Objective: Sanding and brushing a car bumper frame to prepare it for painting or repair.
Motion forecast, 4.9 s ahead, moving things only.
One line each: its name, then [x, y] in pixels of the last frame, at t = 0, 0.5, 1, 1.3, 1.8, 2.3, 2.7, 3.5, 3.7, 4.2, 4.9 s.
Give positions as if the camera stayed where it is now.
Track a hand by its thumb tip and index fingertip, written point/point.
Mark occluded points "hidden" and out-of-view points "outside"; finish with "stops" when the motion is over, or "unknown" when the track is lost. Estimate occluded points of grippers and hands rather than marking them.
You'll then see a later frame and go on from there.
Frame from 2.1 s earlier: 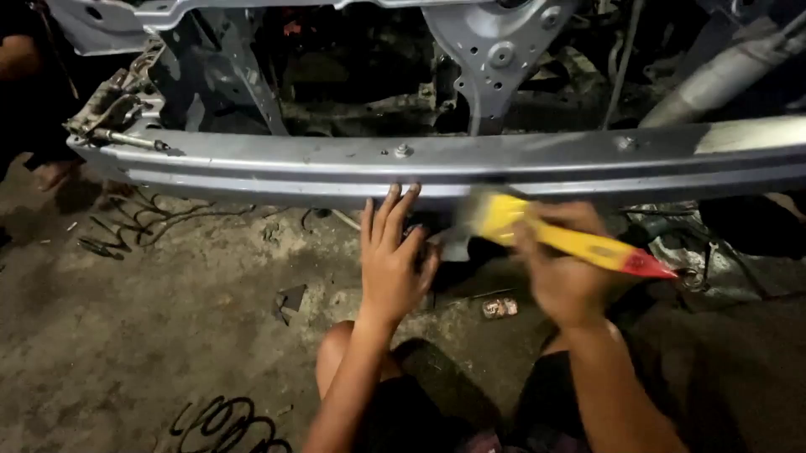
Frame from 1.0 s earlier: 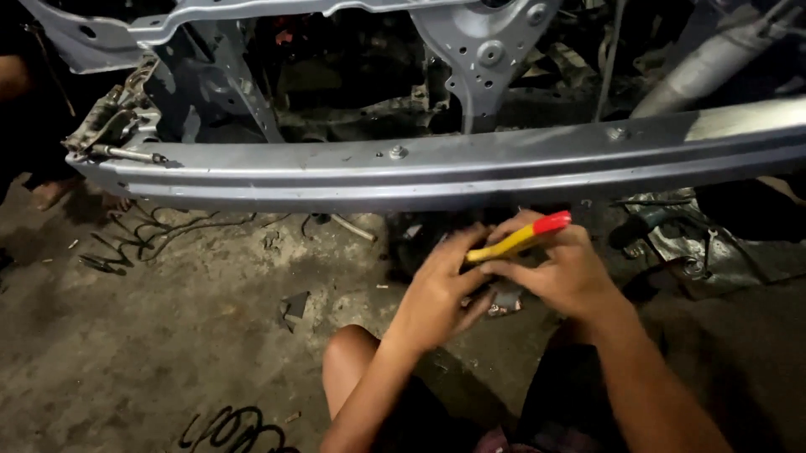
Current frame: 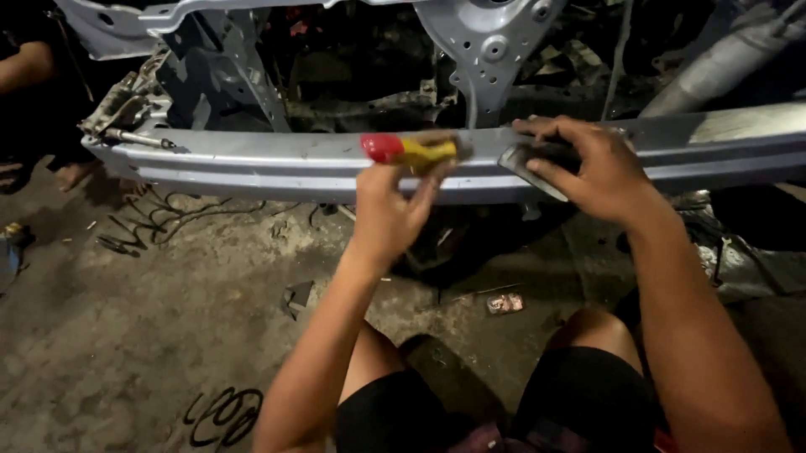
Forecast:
yellow paintbrush with red tip: [418, 151] [450, 197] [452, 207] [442, 242] [436, 243] [301, 235] [302, 238] [248, 236] [271, 227] [191, 237] [296, 246]
folded piece of sandpaper: [534, 169] [533, 156] [524, 167] [523, 168] [523, 167] [527, 167] [452, 194] [431, 202] stops
left hand: [449, 169]/[447, 147] [456, 198]/[483, 162] [461, 177]/[473, 153] [460, 216]/[477, 194] [447, 212]/[450, 193] [325, 215]/[308, 204] [329, 212]/[314, 205] [264, 219]/[264, 212] [294, 214]/[295, 214] [210, 218]/[209, 211] [298, 229]/[286, 212]
right hand: [532, 166]/[525, 132] [526, 162]/[532, 127] [522, 163]/[513, 132] [521, 167]/[516, 134] [523, 164]/[514, 130] [527, 160]/[516, 128] [440, 187]/[437, 175] [419, 186]/[420, 180] [415, 186]/[420, 184] [419, 191]/[424, 188] [420, 191]/[427, 190]

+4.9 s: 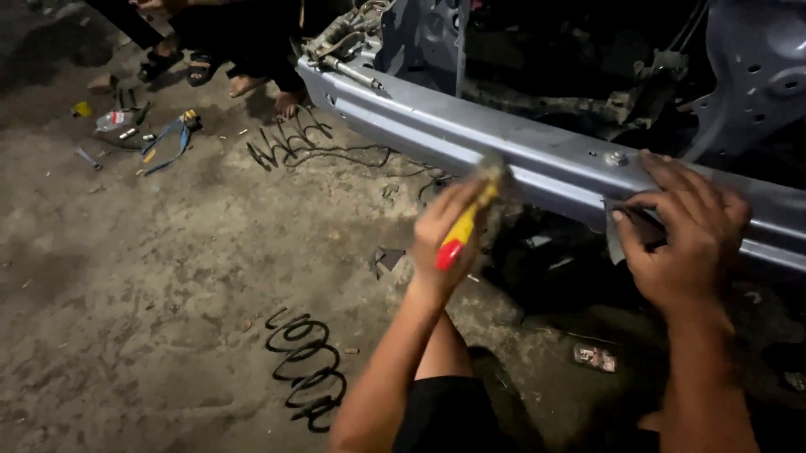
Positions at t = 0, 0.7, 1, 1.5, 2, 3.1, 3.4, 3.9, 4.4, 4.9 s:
yellow paintbrush with red tip: [469, 216] [521, 211] [489, 188] [545, 243] [606, 288] [661, 243] [721, 238] [720, 230] [726, 238] [721, 237]
folded piece of sandpaper: [628, 228] [624, 227] [626, 226] [628, 222] [740, 235] outside [783, 274] [802, 248] [800, 261] [769, 246]
left hand: [476, 201]/[474, 181] [531, 184]/[529, 164] [509, 166]/[500, 144] [555, 210]/[558, 194] [642, 282]/[648, 253] [680, 260]/[683, 245] [724, 269]/[745, 226] [730, 265]/[726, 236] [734, 269]/[735, 239] [728, 268]/[730, 241]
right hand: [618, 208]/[631, 210] [614, 209]/[626, 205] [618, 211]/[628, 206] [618, 210]/[632, 205] [743, 203]/[761, 187] [777, 302]/[803, 268] [749, 301]/[755, 260] outside [789, 309]/[785, 255] [773, 268]/[768, 214]

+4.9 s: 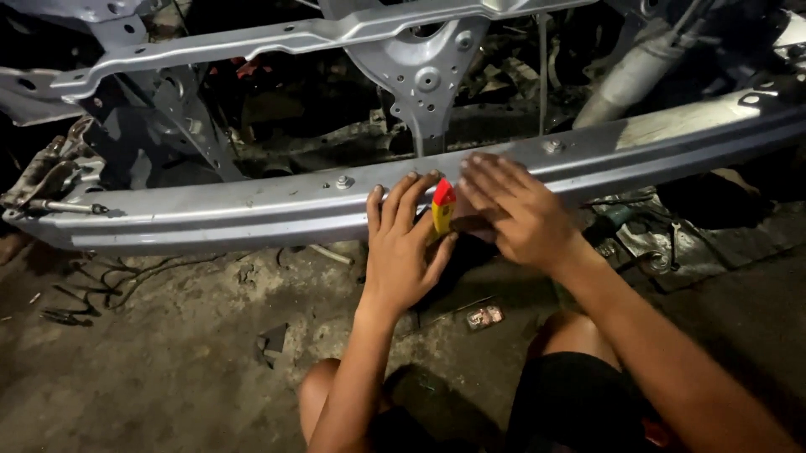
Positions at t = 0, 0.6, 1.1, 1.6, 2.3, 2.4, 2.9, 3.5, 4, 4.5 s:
yellow paintbrush with red tip: [442, 213] [446, 213] [446, 219] [450, 220] [522, 217] [563, 213] [575, 206] stops
folded piece of sandpaper: [472, 204] [507, 179] [552, 211] [589, 205] [564, 206] [608, 190] [622, 201] [676, 177] [664, 182] [651, 197]
left hand: [458, 233]/[449, 212] [462, 237]/[451, 219] [464, 240]/[455, 213] [468, 238]/[459, 217] [531, 238]/[531, 208] [560, 234]/[553, 214] [583, 215]/[566, 205] [586, 214]/[568, 202] stops
right hand: [484, 217]/[457, 183] [517, 188]/[503, 160] [551, 234]/[549, 197] [592, 208]/[606, 175] [553, 245]/[552, 186] [585, 202]/[611, 160] [597, 212]/[619, 165] [662, 177]/[677, 144] [649, 192]/[666, 152] [627, 200]/[645, 168]

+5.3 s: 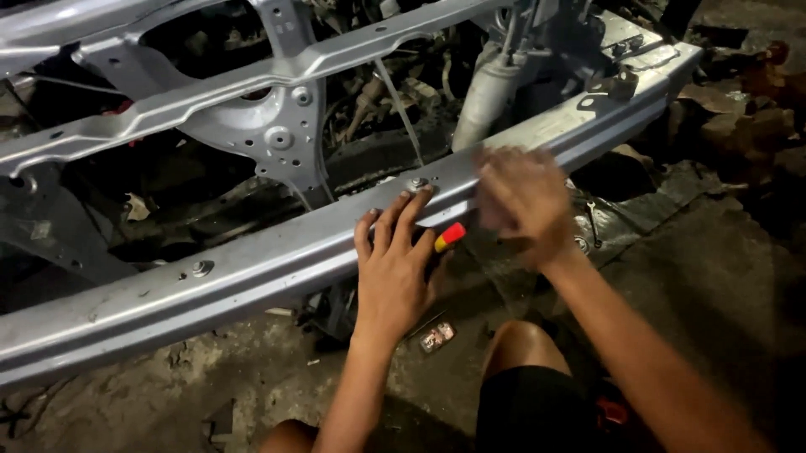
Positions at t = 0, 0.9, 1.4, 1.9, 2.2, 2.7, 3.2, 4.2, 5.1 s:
yellow paintbrush with red tip: [445, 242] [445, 245] [324, 296] [327, 291] [327, 290] [323, 289] [323, 289] [267, 294] [269, 301]
folded piece of sandpaper: [496, 198] [481, 158] [452, 207] [379, 245] [374, 232] [363, 228] [355, 231] [326, 241] [311, 265]
left hand: [452, 253]/[432, 243] [454, 260]/[436, 248] [352, 298]/[340, 290] [348, 296]/[336, 283] [347, 298]/[333, 282] [343, 300]/[332, 282] [341, 300]/[331, 284] [297, 315]/[281, 293] [295, 319]/[283, 298]
right hand: [482, 220]/[475, 169] [477, 177]/[467, 143] [444, 234]/[430, 199] [394, 272]/[367, 240] [383, 250]/[365, 198] [387, 234]/[353, 205] [375, 240]/[344, 219] [354, 241]/[319, 228] [332, 270]/[307, 255]

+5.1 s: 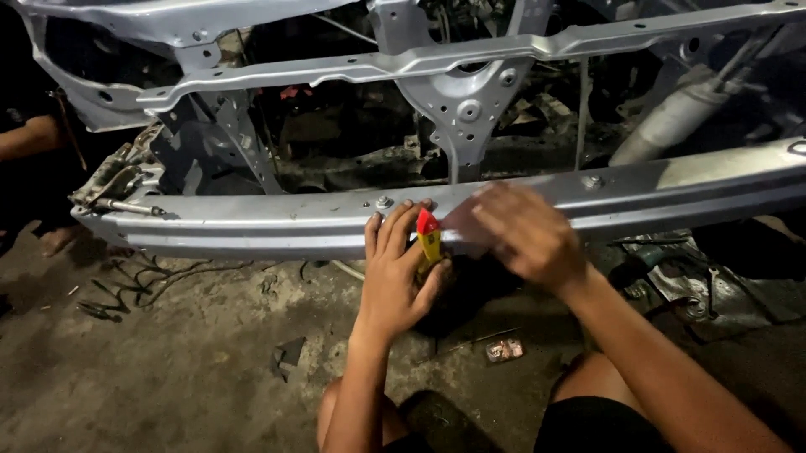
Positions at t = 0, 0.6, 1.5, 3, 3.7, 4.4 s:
yellow paintbrush with red tip: [429, 242] [431, 242] [429, 239] [437, 246] [388, 139] outside
folded piece of sandpaper: [470, 223] [501, 207] [485, 217] [487, 206] outside [517, 20]
left hand: [449, 264]/[440, 244] [451, 264]/[442, 244] [449, 260]/[440, 242] [455, 263]/[447, 234] [418, 152]/[411, 176] outside/[401, 26]
right hand: [486, 233]/[470, 213] [518, 216]/[497, 182] [479, 230]/[470, 202] [487, 226]/[475, 202] outside [530, 36]/[511, 10]

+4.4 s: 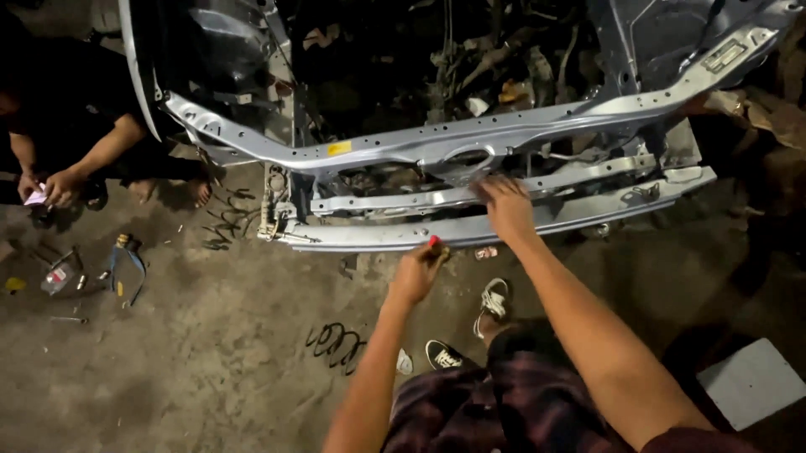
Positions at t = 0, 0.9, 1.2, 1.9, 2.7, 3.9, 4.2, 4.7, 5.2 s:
yellow paintbrush with red tip: [436, 249] [449, 194] [462, 194] [488, 170] [498, 183] [570, 183] [672, 163] [659, 144] [641, 150]
folded piece of sandpaper: [485, 191] [487, 182] [471, 162] [430, 166] [408, 172] [458, 177] [499, 172] stops
left hand: [448, 259]/[442, 255] [463, 208]/[454, 199] [473, 211]/[471, 202] [439, 187]/[434, 185] [401, 202]/[404, 184] [453, 199]/[458, 192] [488, 192]/[495, 186] stops
right hand: [490, 203]/[483, 184] [494, 190]/[487, 182] [478, 164]/[467, 161] [469, 174]/[492, 163] [486, 176]/[494, 172] [558, 176]/[569, 179] [665, 150]/[676, 158] [648, 139]/[652, 139] [635, 146]/[637, 147]

